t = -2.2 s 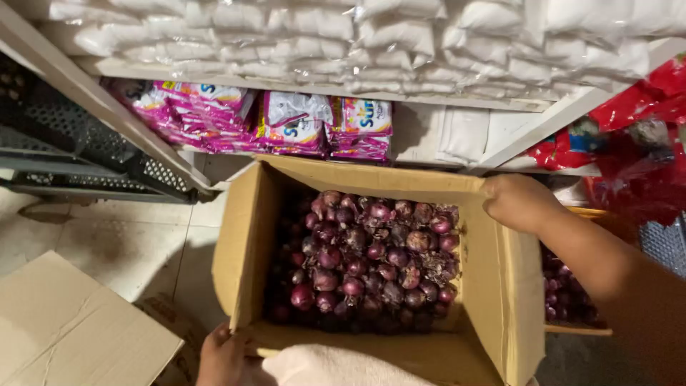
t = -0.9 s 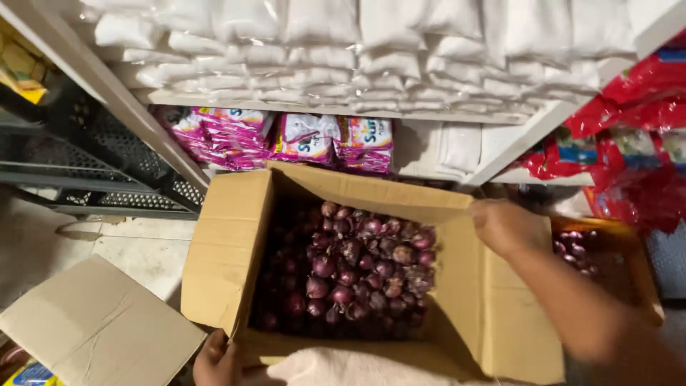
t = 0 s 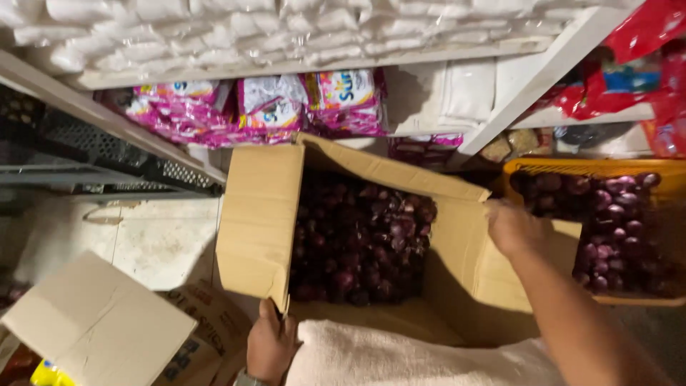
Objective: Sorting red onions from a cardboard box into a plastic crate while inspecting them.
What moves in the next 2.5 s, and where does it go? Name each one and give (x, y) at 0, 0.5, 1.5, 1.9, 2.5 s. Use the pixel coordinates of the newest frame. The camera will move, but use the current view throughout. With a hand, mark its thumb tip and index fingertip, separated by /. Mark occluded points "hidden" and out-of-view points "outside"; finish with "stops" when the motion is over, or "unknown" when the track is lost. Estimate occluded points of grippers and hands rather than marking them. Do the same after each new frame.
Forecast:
large dark red onion: hidden hidden (389, 295) (419, 306) (412, 305)
left hand: (290, 314)/(274, 307) (292, 340)/(283, 328) (351, 358)/(355, 342) (392, 314)/(392, 294) (406, 319)/(403, 292)
right hand: (489, 213)/(485, 201) (408, 273)/(411, 269) (397, 319)/(382, 276) (413, 324)/(414, 286) (411, 315)/(412, 288)

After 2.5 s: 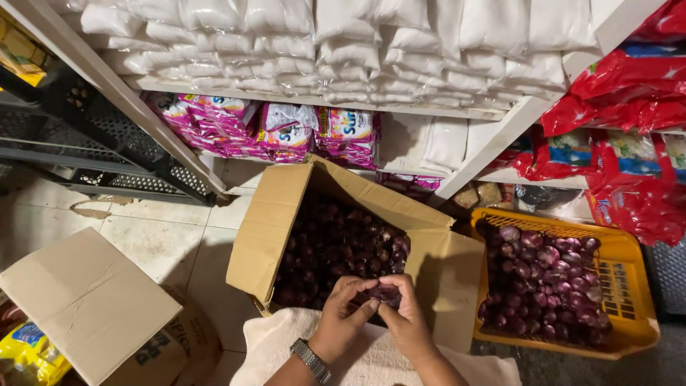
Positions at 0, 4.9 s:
left hand: (374, 305)/(374, 283) outside/(78, 377)
right hand: (379, 306)/(382, 283) (476, 323)/(481, 311)

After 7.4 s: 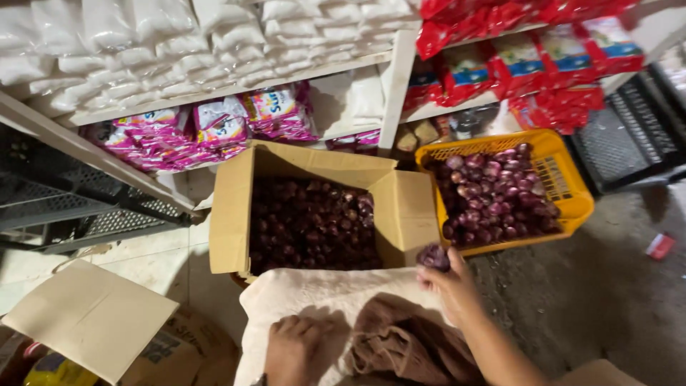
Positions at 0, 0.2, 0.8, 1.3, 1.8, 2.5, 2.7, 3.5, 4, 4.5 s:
large dark red onion: (433, 257) (387, 231) hidden hidden hidden hidden hidden hidden hidden hidden
red onion: hidden hidden hidden hidden (360, 232) (351, 262) (353, 252) (356, 252) (356, 257) (361, 251)
left hand: (319, 347)/(321, 332) (347, 325)/(347, 314) (361, 300)/(365, 292) (360, 298)/(358, 290) (342, 275)/(346, 266) (356, 275)/(347, 249) (354, 260)/(348, 251) (357, 256)/(353, 235) (349, 254)/(350, 248) (340, 252)/(341, 246)
right hand: (420, 268)/(428, 250) (379, 235)/(385, 226) (326, 250)/(333, 240) (325, 246)/(329, 238) (358, 242)/(361, 228) (363, 252)/(352, 249) (363, 245)/(348, 238) (367, 246)/(360, 243) (360, 255)/(363, 247) (359, 257)/(358, 242)

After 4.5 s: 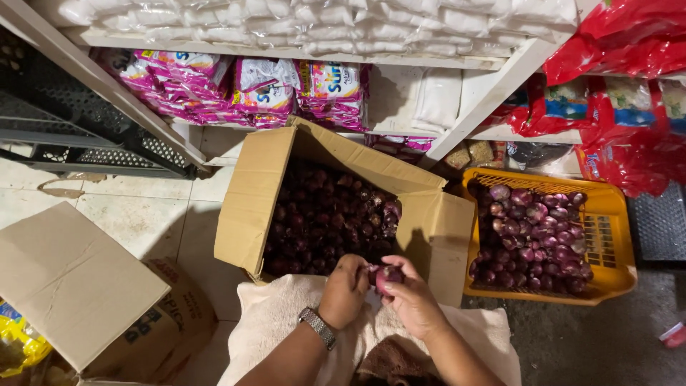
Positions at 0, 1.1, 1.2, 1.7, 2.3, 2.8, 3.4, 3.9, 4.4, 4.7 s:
red onion: hidden hidden hidden hidden hidden (373, 232) (383, 256) (376, 259) (371, 251) (368, 258)
left hand: (365, 272)/(366, 265) (380, 287)/(383, 260) (378, 287)/(381, 266) (379, 286)/(382, 273) (383, 321)/(384, 312) (369, 273)/(374, 266) (372, 269)/(372, 251) (364, 254)/(364, 253) (372, 262)/(370, 237) (375, 267)/(375, 237)
right hand: (387, 285)/(387, 264) (402, 256)/(398, 259) (428, 247)/(429, 246) (512, 235)/(518, 233) (349, 241)/(356, 225) (378, 224)/(371, 224) (389, 253)/(380, 242) (376, 267)/(373, 246) (381, 255)/(376, 241) (380, 253)/(379, 253)

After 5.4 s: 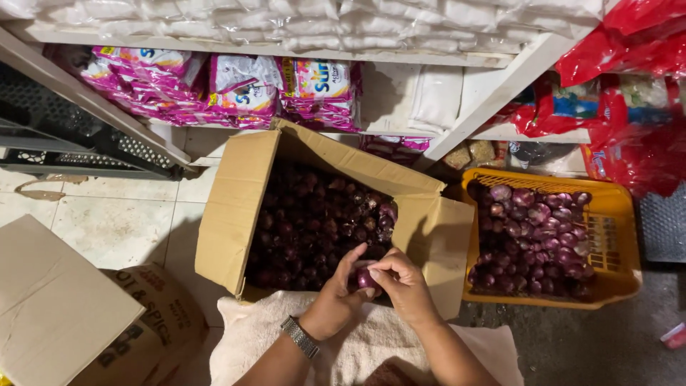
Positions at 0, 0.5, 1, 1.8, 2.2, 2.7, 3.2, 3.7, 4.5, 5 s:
red onion: (364, 278) (364, 277) (368, 274) (504, 239) hidden hidden hidden hidden hidden hidden
red onion: hidden hidden hidden hidden hidden hidden (368, 248) (374, 274) (371, 258) (369, 260)
left hand: (371, 291)/(364, 244) (372, 292)/(363, 245) (366, 291)/(366, 250) (372, 298)/(374, 274) (379, 319)/(383, 299) (379, 334)/(379, 321) (363, 285)/(368, 276) (365, 287)/(369, 254) (360, 275)/(362, 245) (357, 269)/(362, 252)
right hand: (371, 273)/(371, 271) (380, 263)/(379, 268) (369, 274)/(368, 259) (516, 227)/(507, 227) (397, 215)/(397, 209) (350, 242)/(357, 224) (362, 234)/(361, 230) (387, 249)/(373, 262) (370, 274)/(366, 246) (371, 269)/(364, 250)

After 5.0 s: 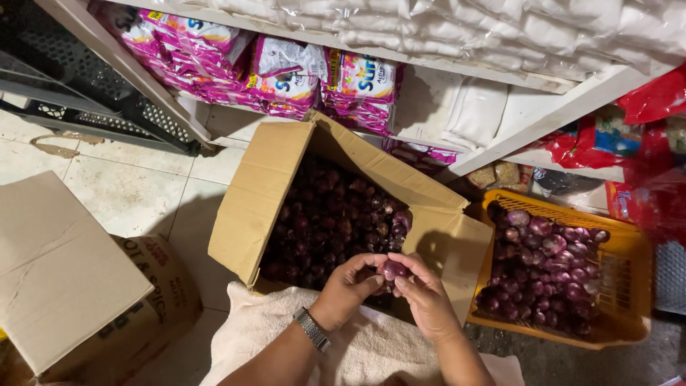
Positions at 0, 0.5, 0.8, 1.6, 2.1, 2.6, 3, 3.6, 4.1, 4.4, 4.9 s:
red onion: (394, 270) (381, 285) (394, 280) (388, 275) (396, 270) hidden hidden hidden hidden hidden hidden
red onion: hidden hidden hidden hidden hidden hidden hidden hidden (351, 248) (389, 250) (383, 282)
left hand: (382, 278)/(388, 261) (383, 277)/(384, 269) (388, 285)/(391, 263) (392, 289)/(394, 261) (389, 287)/(389, 260) (383, 291)/(386, 272) (389, 338)/(396, 327) unknown
right hand: (396, 280)/(390, 259) (390, 278)/(381, 270) (415, 261)/(397, 268) (402, 274)/(393, 255) (402, 269)/(400, 256) (517, 256)/(535, 255) (374, 223)/(377, 218) (351, 241)/(350, 225) (343, 259)/(349, 242) (396, 240)/(386, 246) (400, 270)/(393, 275)

